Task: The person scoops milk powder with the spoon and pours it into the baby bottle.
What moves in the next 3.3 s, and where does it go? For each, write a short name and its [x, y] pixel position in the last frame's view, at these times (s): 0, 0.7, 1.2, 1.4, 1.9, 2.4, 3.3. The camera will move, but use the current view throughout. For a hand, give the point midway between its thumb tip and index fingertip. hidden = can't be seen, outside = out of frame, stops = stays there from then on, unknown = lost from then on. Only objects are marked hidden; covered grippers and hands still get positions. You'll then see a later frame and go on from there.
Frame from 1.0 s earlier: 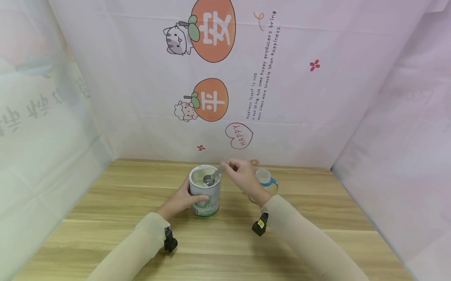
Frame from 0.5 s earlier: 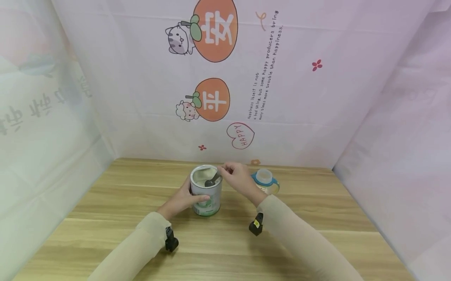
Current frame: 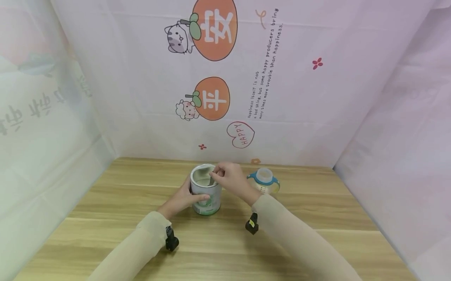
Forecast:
right hand: [217, 175] [217, 173] [220, 171] [220, 171] [223, 171] [231, 175] [252, 187]

